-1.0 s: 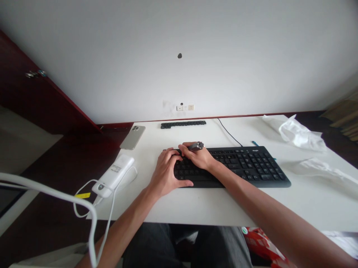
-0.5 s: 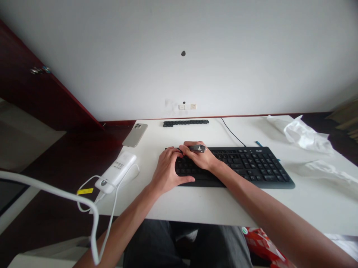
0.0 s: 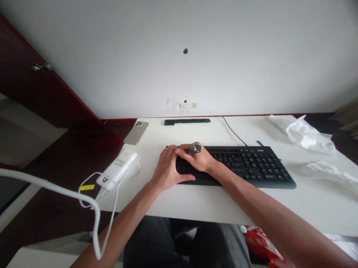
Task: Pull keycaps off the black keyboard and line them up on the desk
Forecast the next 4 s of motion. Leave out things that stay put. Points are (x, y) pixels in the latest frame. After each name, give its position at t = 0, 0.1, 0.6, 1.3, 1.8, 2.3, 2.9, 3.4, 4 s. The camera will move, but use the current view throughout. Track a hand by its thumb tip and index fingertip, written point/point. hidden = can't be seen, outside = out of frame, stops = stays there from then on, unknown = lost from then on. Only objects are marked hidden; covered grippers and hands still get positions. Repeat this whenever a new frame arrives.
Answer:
black and silver multi-tool: (193, 150) (193, 153) (193, 156) (204, 149) (209, 142) stops
black keycap: hidden hidden hidden hidden hidden hidden (180, 133) (179, 129) (174, 124)
left hand: (194, 178)/(185, 150) (194, 177)/(185, 151) (184, 161)/(190, 149) (186, 159)/(195, 156) (186, 162)/(191, 150) (183, 134)/(182, 135) (177, 132)/(179, 130) (178, 129)/(179, 131) (175, 125)/(177, 126)
right hand: (175, 150)/(182, 159) (175, 152)/(183, 160) (176, 154)/(179, 159) (185, 143)/(191, 156) (192, 136)/(197, 149) stops

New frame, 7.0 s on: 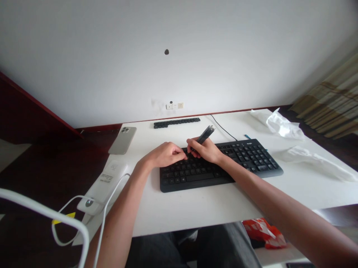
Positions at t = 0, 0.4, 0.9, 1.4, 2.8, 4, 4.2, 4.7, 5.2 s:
black and silver multi-tool: (203, 137) (202, 139) (199, 142) (198, 148) (200, 158) (209, 144) (207, 146) (208, 140) hidden
left hand: (184, 156)/(185, 162) (180, 161)/(186, 162) (178, 156)/(183, 159) (180, 158)/(184, 161) (191, 163)/(199, 151) (192, 151)/(191, 140) (195, 151)/(193, 139) (194, 149)/(195, 147) unknown
right hand: (186, 140)/(189, 153) (186, 143)/(189, 154) (183, 145)/(188, 157) (181, 148)/(186, 159) (181, 156)/(187, 165) (192, 137)/(187, 143) (189, 138)/(188, 140) (190, 136)/(194, 143) (181, 160)/(184, 156)

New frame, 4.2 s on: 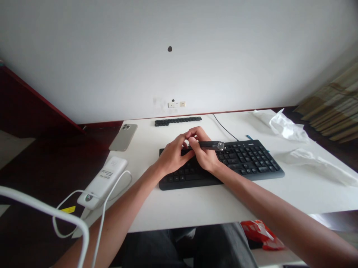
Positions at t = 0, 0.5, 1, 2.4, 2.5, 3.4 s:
black and silver multi-tool: (208, 145) (209, 140) hidden (154, 115) stops
left hand: (195, 150)/(194, 138) (195, 148)/(196, 146) unknown
right hand: (190, 136)/(189, 139) (191, 134)/(194, 142) (181, 158)/(184, 154) (178, 137)/(179, 136) (178, 136)/(177, 135) (179, 134)/(176, 135)

